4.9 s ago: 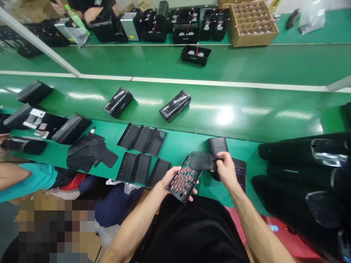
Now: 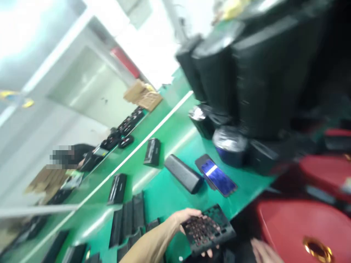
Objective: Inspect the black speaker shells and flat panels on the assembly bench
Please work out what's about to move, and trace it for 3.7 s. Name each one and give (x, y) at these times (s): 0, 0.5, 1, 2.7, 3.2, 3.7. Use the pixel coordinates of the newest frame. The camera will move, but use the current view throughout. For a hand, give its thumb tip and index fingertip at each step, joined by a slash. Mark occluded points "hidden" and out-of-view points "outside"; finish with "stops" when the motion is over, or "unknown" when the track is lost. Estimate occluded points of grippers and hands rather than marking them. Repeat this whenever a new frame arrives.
black perforated grille panel: (208, 229) (171, 235) (175, 208) (170, 210) (103, 250) (106, 251)
left hand: (208, 228)/(207, 234) (154, 227)/(175, 238) (161, 206)/(168, 203) (157, 217)/(158, 212) (95, 248)/(95, 249) (111, 233)/(111, 233)
right hand: (250, 236)/(239, 216) (160, 208)/(165, 210) (164, 193)/(170, 190) unknown

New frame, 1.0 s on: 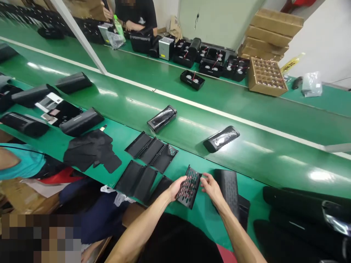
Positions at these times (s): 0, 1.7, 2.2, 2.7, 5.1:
black perforated grille panel: (189, 187) (189, 188) (119, 141) (119, 138) (119, 138)
black speaker with grille: (227, 191) (227, 191) (227, 191) (227, 191) outside
left hand: (186, 179)/(194, 185) (183, 187)/(183, 182) (118, 137)/(116, 135) (141, 149)/(137, 145) outside

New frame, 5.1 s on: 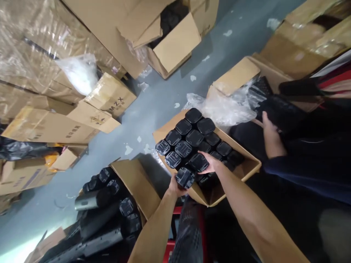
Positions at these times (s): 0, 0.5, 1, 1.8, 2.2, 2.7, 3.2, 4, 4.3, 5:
left hand: (178, 172)/(182, 175) (176, 182)/(178, 182) (238, 232)/(221, 217) unknown

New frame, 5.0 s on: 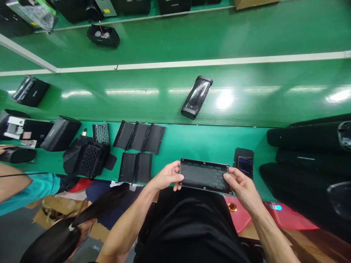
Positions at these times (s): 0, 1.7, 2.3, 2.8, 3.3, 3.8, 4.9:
black speaker shell: (197, 96) (197, 96) (197, 117) (197, 145) (197, 190) (150, 217) (154, 184)
black mesh-lined grille panel: (205, 176) (198, 162) (177, 159) (177, 164) (186, 163) (194, 168) (196, 162)
left hand: (185, 178)/(182, 172) (187, 176)/(195, 161) (162, 165)/(175, 153) (147, 172)/(174, 151) (163, 173)/(186, 152) (178, 175)/(198, 153) (183, 157)/(192, 147)
right hand: (224, 173)/(224, 173) (217, 162)/(216, 161) unknown

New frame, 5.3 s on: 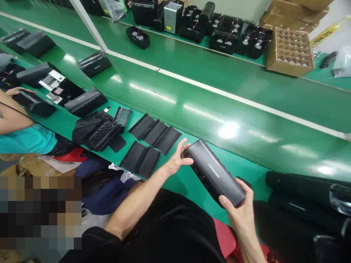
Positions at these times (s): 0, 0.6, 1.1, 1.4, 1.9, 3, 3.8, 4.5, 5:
black speaker shell: (216, 172) (211, 181) (207, 188) (209, 174) (206, 195) (207, 199) (200, 195) (201, 194) (225, 130)
black mesh-lined grille panel: (204, 183) (202, 191) (204, 189) (209, 175) (203, 207) (205, 211) (200, 197) (194, 203) (228, 128)
left hand: (195, 162)/(193, 142) (196, 166)/(196, 152) (203, 163)/(199, 162) (202, 173)/(202, 164) (191, 200)/(190, 176) (188, 196)/(185, 176) (187, 179)/(184, 176) (185, 175)/(184, 170) (165, 145)/(166, 146)
right hand: (220, 191)/(235, 179) (218, 195)/(222, 182) (219, 196)/(216, 188) (217, 191)/(206, 184) (222, 203)/(219, 188) (221, 214)/(221, 197) (216, 196)/(213, 193) (210, 202)/(211, 192) (231, 135)/(226, 138)

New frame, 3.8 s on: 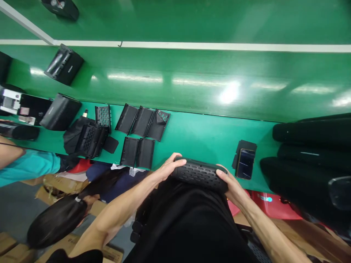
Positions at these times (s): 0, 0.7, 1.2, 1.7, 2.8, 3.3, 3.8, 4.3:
black speaker shell: (199, 173) (200, 172) (215, 96) (245, 74) stops
black mesh-lined grille panel: (199, 175) (195, 182) (218, 93) (250, 70) stops
black mesh-lined grille panel: (159, 125) (159, 125) (159, 125) (159, 125) (199, 171) (202, 169) (204, 173) (204, 168)
left hand: (185, 161)/(183, 158) (182, 157)/(182, 152) (155, 133)/(157, 133) (152, 136)/(154, 136) (187, 159)/(188, 157) (186, 159)/(187, 156) (187, 168)/(189, 160) (185, 164)/(188, 155)
right hand: (217, 169)/(216, 165) (213, 175)/(215, 164) (223, 99)/(220, 105) unknown

